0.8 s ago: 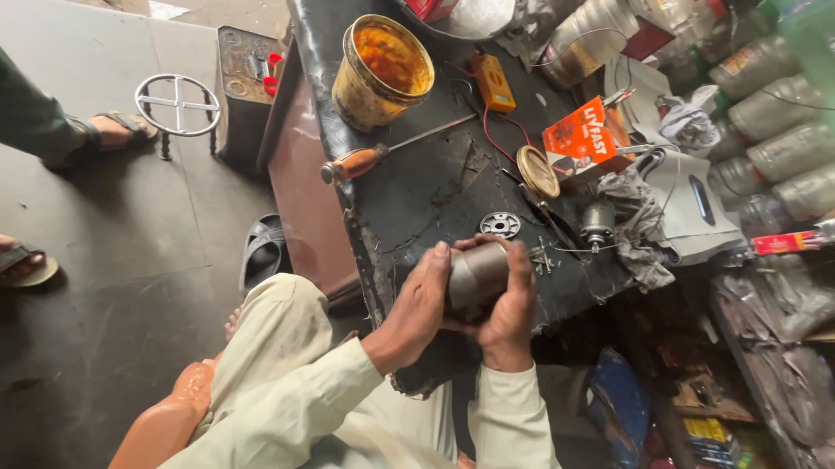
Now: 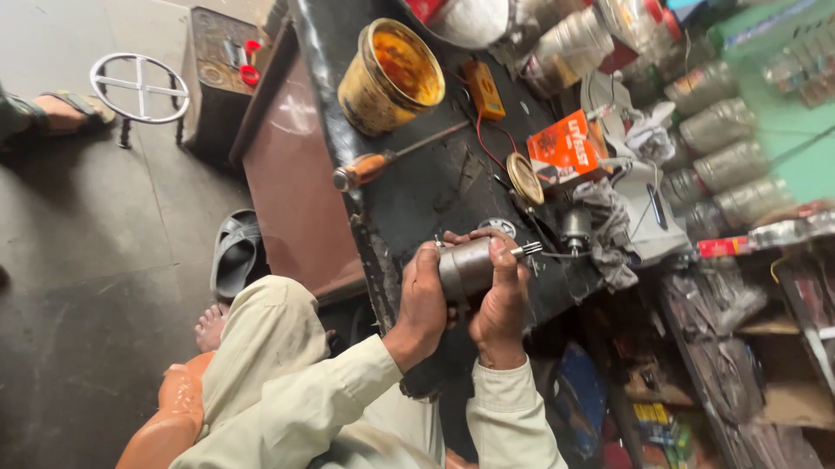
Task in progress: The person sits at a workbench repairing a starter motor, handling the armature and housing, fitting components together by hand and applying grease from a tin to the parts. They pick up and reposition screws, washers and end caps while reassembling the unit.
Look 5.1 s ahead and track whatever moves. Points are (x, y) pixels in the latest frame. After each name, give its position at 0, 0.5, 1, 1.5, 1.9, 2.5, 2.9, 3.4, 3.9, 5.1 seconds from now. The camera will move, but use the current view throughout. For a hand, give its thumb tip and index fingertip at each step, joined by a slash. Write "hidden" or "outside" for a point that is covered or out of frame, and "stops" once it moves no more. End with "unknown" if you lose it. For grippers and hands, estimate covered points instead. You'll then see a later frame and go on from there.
cylindrical metal starter motor housing with armature shaft: (468, 268) (459, 240) (458, 238) (450, 247) (473, 261) (406, 210) (414, 193) (421, 191) (418, 194) (435, 200)
left hand: (425, 246)/(459, 256) (418, 225)/(451, 248) (419, 220)/(452, 246) (425, 220)/(456, 248) (447, 222)/(461, 254) (407, 190)/(412, 191) (400, 172)/(418, 185) (415, 171)/(425, 185) (404, 170)/(422, 183) (427, 184)/(432, 186)
right hand: (502, 247)/(477, 236) (473, 265)/(499, 248) (456, 255)/(494, 242) (484, 266)/(491, 234) (468, 289)/(490, 239) (511, 282)/(515, 271) (456, 273)/(461, 266) (497, 246)/(509, 239) (488, 214)/(490, 211) (523, 237)/(500, 223)

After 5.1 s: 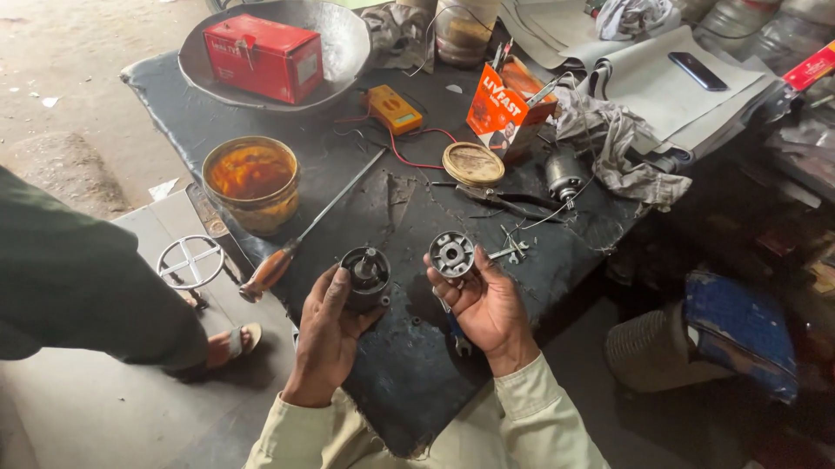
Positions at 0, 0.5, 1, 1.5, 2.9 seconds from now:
cylindrical metal starter motor housing with armature shaft: (364, 276) (371, 275) (374, 280) (369, 280) (356, 294)
round silver motor end cap: (451, 254) (435, 254) (430, 260) (405, 268) (378, 308)
left hand: (338, 274)/(359, 263) (359, 274)/(348, 261) (393, 279)/(351, 266) (379, 279)/(351, 263) (340, 306)/(343, 256)
right hand: (482, 248)/(454, 247) (469, 253)/(447, 252) (456, 262)/(441, 241) (409, 288)/(420, 240) (377, 342)/(402, 262)

